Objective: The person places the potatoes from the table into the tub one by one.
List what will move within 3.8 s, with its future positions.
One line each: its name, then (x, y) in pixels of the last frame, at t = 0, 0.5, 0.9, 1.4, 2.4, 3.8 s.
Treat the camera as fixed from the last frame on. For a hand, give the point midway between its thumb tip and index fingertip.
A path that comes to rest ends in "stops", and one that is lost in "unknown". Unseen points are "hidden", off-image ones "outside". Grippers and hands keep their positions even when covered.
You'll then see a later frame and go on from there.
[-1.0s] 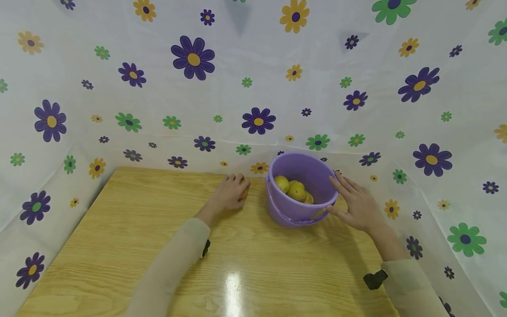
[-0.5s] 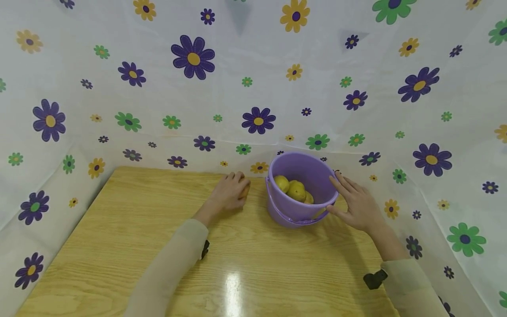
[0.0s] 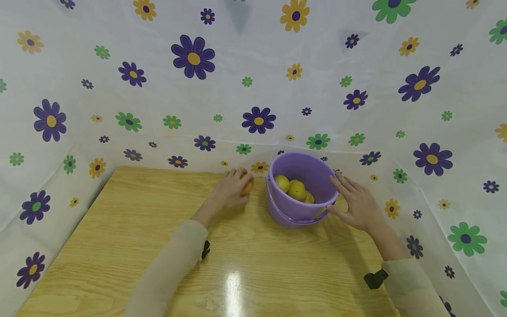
yellow-brown potato: (246, 187) (246, 176) (251, 171) (258, 165) (288, 167) hidden
left hand: (252, 185) (252, 175) (258, 171) (266, 165) (293, 168) unknown

